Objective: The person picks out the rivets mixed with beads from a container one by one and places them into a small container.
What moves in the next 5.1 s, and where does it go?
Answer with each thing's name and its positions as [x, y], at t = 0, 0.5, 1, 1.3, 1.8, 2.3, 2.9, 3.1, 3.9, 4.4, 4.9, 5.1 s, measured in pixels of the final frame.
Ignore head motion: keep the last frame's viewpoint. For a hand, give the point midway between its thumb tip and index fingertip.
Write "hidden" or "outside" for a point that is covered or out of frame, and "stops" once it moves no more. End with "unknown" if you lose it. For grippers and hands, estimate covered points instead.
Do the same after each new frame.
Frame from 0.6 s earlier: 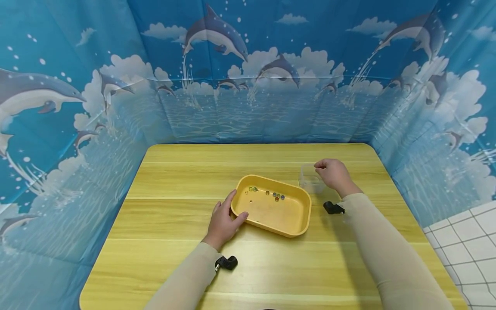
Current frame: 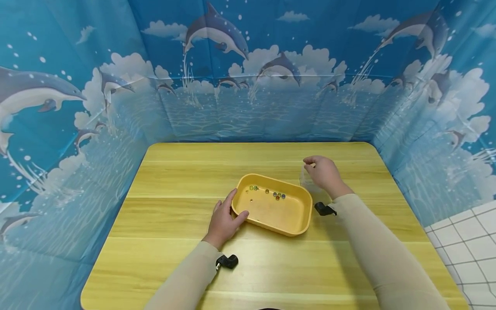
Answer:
small metal rivet: [252, 200] [252, 200] [252, 200] [252, 200] [252, 200] [250, 206] stops
right hand: [310, 165] [267, 192] [258, 201] [259, 202] [259, 204] [258, 207] [260, 202] [261, 199] [256, 207] stops

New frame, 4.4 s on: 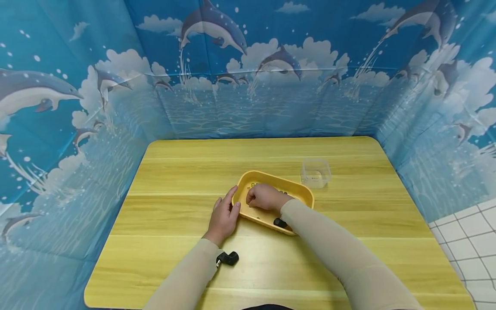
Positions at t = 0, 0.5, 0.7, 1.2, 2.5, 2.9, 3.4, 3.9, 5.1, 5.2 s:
small metal rivet: [249, 206] [247, 207] [247, 206] [253, 190] [307, 160] [313, 161] hidden hidden hidden hidden
right hand: [256, 205] [254, 207] [254, 205] [262, 191] [315, 161] [321, 161] [322, 163] [322, 163] [272, 178] [269, 180]

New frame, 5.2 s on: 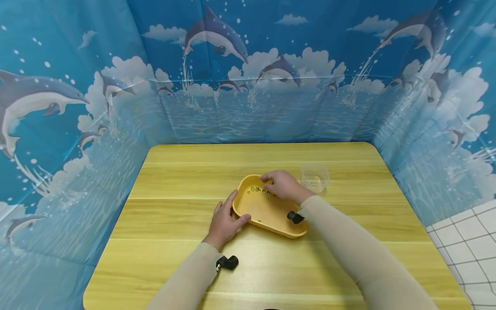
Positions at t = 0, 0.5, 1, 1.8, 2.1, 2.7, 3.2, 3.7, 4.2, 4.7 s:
right hand: [269, 184] [269, 185] [268, 189] [266, 194] [265, 197] stops

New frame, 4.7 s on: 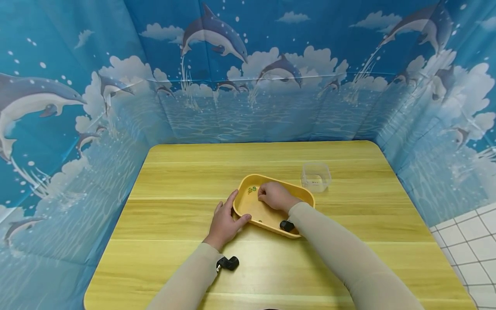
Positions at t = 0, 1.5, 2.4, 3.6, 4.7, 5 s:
small metal rivet: [259, 200] [260, 201] [258, 199] [276, 179] hidden hidden
right hand: [267, 199] [266, 199] [266, 200] [283, 178] [322, 166] [307, 168]

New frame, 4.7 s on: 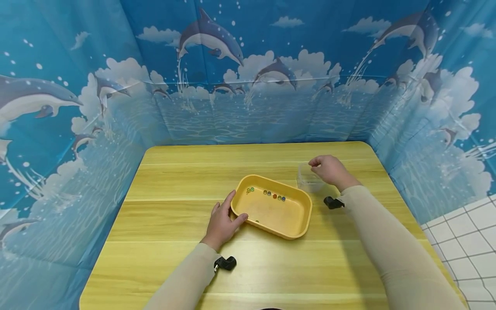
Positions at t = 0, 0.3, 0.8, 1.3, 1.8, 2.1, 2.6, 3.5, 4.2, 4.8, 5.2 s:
right hand: [317, 167] [303, 168] [263, 187] [254, 191] [252, 195] [253, 196] [253, 197] [259, 195] [260, 196] stops

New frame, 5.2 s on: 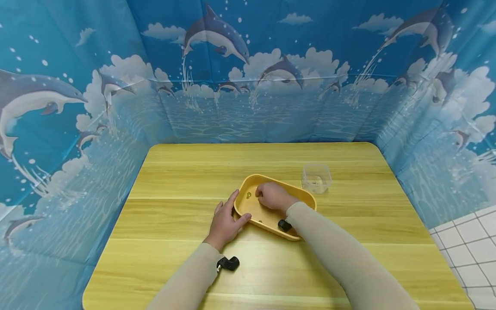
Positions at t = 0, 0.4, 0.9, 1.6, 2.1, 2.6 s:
small metal rivet: [258, 197] [259, 198] [260, 199] [262, 200] [263, 201] [267, 193]
right hand: [266, 198] [268, 198] [268, 199] [269, 200] [270, 201] [276, 194]

